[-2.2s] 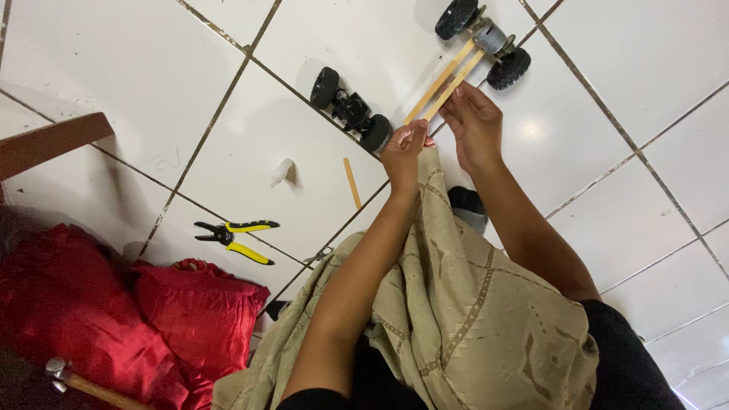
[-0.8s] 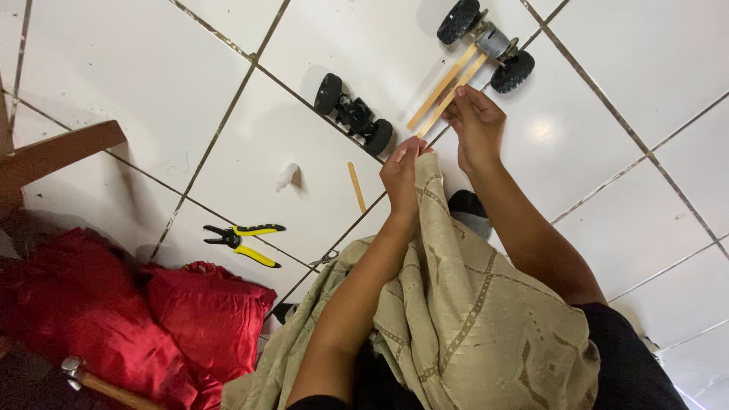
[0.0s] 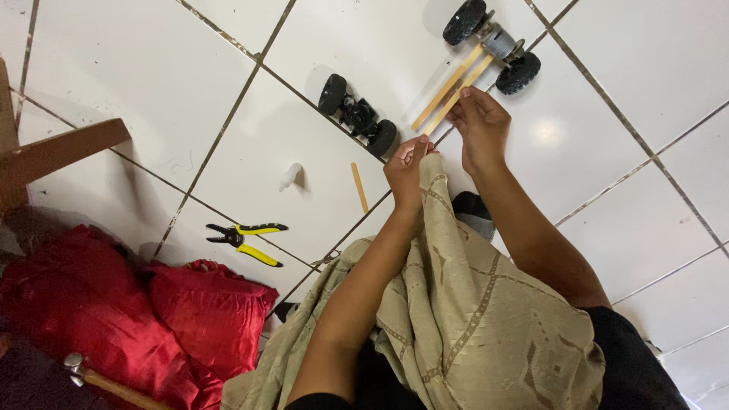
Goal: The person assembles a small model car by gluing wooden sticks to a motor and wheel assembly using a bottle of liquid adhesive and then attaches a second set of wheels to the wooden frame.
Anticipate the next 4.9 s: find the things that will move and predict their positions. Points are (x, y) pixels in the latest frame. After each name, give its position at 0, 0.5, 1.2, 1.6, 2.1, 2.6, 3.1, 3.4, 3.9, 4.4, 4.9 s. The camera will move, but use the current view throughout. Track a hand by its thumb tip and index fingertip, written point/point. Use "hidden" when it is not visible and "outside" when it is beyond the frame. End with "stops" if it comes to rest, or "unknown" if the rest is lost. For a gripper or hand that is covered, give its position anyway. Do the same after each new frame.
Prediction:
motor and wheel assembly with wooden sticks: (482, 60) (486, 58) (489, 50) (488, 42) (426, 45) (392, 53) (379, 63) (375, 63) (360, 75) (358, 108) (359, 118)
left hand: (423, 138)/(428, 139) (408, 149)/(424, 148) (403, 190)/(410, 187) (369, 197)/(372, 193) (372, 127)/(369, 110) (337, 126)/(307, 76) (347, 109)/(303, 47) (342, 109)/(295, 51) (353, 118)/(366, 102) (356, 125)/(337, 154) (363, 135)/(341, 157)
right hand: (464, 91)/(458, 91) (466, 90)/(462, 90) (472, 85)/(464, 82) (470, 88)/(464, 84) (427, 102)/(423, 93) (403, 109)/(399, 102) (399, 108)/(396, 102) (395, 106)/(392, 100) (390, 117)/(385, 106) (386, 139)/(381, 130) (387, 149)/(381, 137)

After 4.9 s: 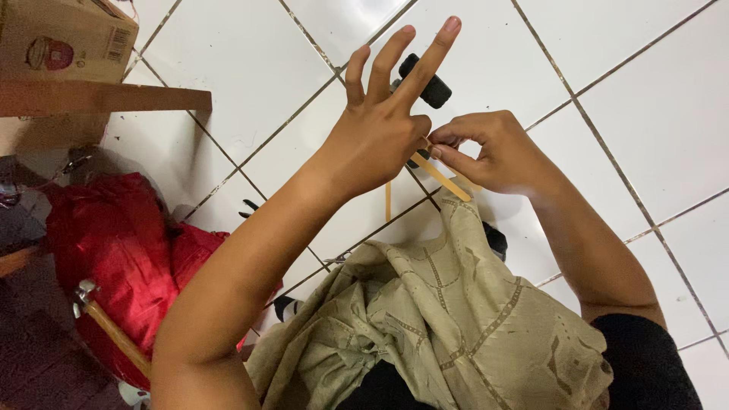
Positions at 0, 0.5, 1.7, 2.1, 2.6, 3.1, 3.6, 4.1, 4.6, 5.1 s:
motor and wheel assembly with wooden sticks: (419, 120) (417, 136) (443, 144) (453, 165) (428, 218) (433, 257) (434, 276) (435, 278) (435, 278) (428, 279)
small white glue bottle: (332, 175) (332, 175) (332, 175) (332, 175) (322, 170) (365, 192) (381, 229) (381, 228) (380, 228) (383, 222)
left hand: (420, 131)/(396, 147) (431, 165)/(415, 164) (429, 159)/(424, 137) (321, 191)/(294, 161) (331, 168)/(328, 162) (354, 202)/(357, 191) (361, 236)/(365, 223) (357, 240)/(364, 220) (357, 240)/(362, 222) (352, 235)/(361, 217)
right hand: (435, 153)/(432, 143) (462, 164)/(442, 167) (477, 124)/(472, 120) (483, 130)/(475, 133) (442, 170)/(435, 172) (439, 205)/(423, 195) (440, 225)/(409, 193) (438, 225)/(410, 197) (439, 225)/(412, 198) (436, 229)/(416, 205)

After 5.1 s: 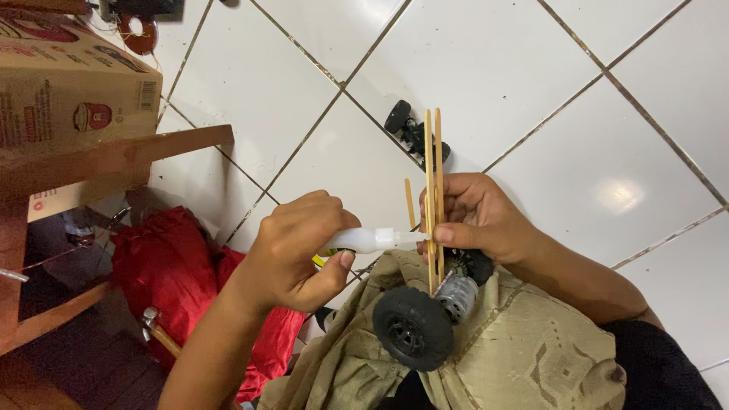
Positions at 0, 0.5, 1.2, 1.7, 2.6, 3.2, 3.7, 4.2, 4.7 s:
motor and wheel assembly with wooden sticks: (437, 287) (438, 290) (436, 292) (436, 291) (420, 201) (420, 186) (396, 193) (401, 198) (389, 209)
small white glue bottle: (368, 239) (364, 237) (363, 226) (360, 223) (335, 161) (349, 166) (328, 168) stops
left hand: (344, 255)/(350, 237) (341, 252)/(347, 231) (341, 244)/(347, 224) (338, 239)/(343, 219) (345, 163)/(338, 152) (352, 177)/(342, 160) (387, 205)/(370, 182) (386, 195)/(384, 188) (384, 208)/(376, 206)
right hand: (437, 235)/(417, 212) (438, 239)/(419, 217) (436, 240)/(420, 218) (435, 239)/(414, 212) (422, 184)/(423, 164) (421, 164)/(424, 144) (400, 186)/(411, 180) (398, 193)/(399, 179) (382, 211)/(386, 202)

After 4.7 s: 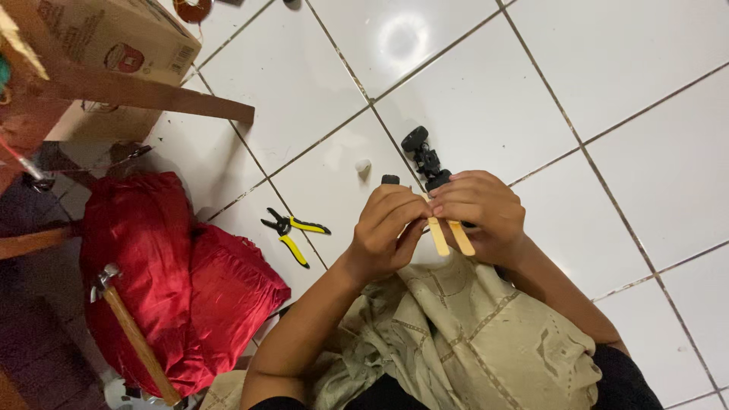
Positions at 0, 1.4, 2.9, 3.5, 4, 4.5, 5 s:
motor and wheel assembly with wooden sticks: (435, 214) (378, 209) (386, 201) (420, 190) (538, 189) (550, 219) (531, 220)
left hand: (426, 213)/(426, 208) (352, 183)/(355, 176) (355, 187)/(358, 175) (384, 167)/(389, 157) (517, 159)/(520, 156) (548, 192)/(545, 192) (535, 202)/(530, 201)
right hand: (424, 216)/(439, 207) (363, 178)/(361, 174) (387, 177)/(383, 151) (436, 204)/(416, 189) (554, 204)/(529, 190) (565, 232)/(534, 226) (537, 230)/(521, 224)

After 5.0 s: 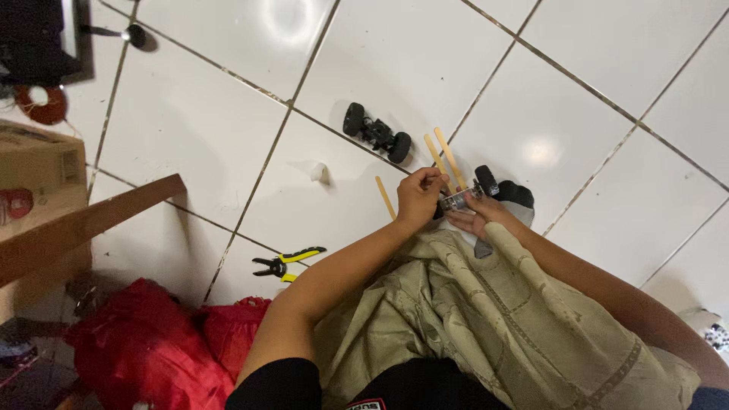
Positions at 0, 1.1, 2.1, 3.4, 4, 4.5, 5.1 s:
black axle with two wheels: (377, 133) (377, 133) (377, 133) (401, 139) (410, 142) (395, 127) (414, 143)
left hand: (446, 177)/(443, 176) (439, 175)/(436, 175) (401, 179)/(389, 180) (398, 132)/(400, 124) (409, 133)/(408, 126) (392, 136)/(386, 121) (411, 159)/(418, 156)
right hand: (468, 193)/(456, 190) (479, 206)/(478, 219) (446, 183)/(446, 173) (441, 182)/(436, 166) stops

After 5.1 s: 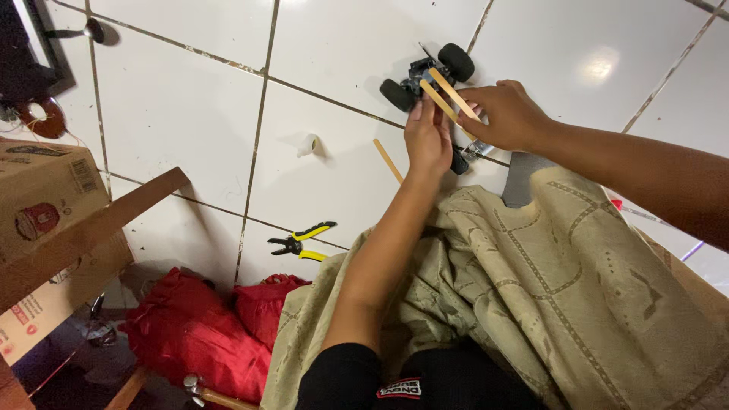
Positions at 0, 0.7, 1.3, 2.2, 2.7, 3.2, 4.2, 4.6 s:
black axle with two wheels: (426, 77) (427, 75) (416, 63) (417, 76) (419, 75) (419, 77) (414, 79) (410, 79)
left hand: (425, 99)/(433, 93) (437, 108)/(440, 101) (405, 58)/(395, 50) (408, 72)/(415, 69) (418, 73)/(419, 73) (423, 75)/(417, 79) (417, 83)/(408, 81) (414, 81)/(406, 79)
right hand: (458, 122)/(452, 101) (447, 118)/(453, 74) (438, 119)/(445, 84) (434, 116)/(443, 81) (432, 118)/(442, 81) (430, 117)/(442, 82) (443, 79)/(448, 55) (443, 77)/(447, 53)

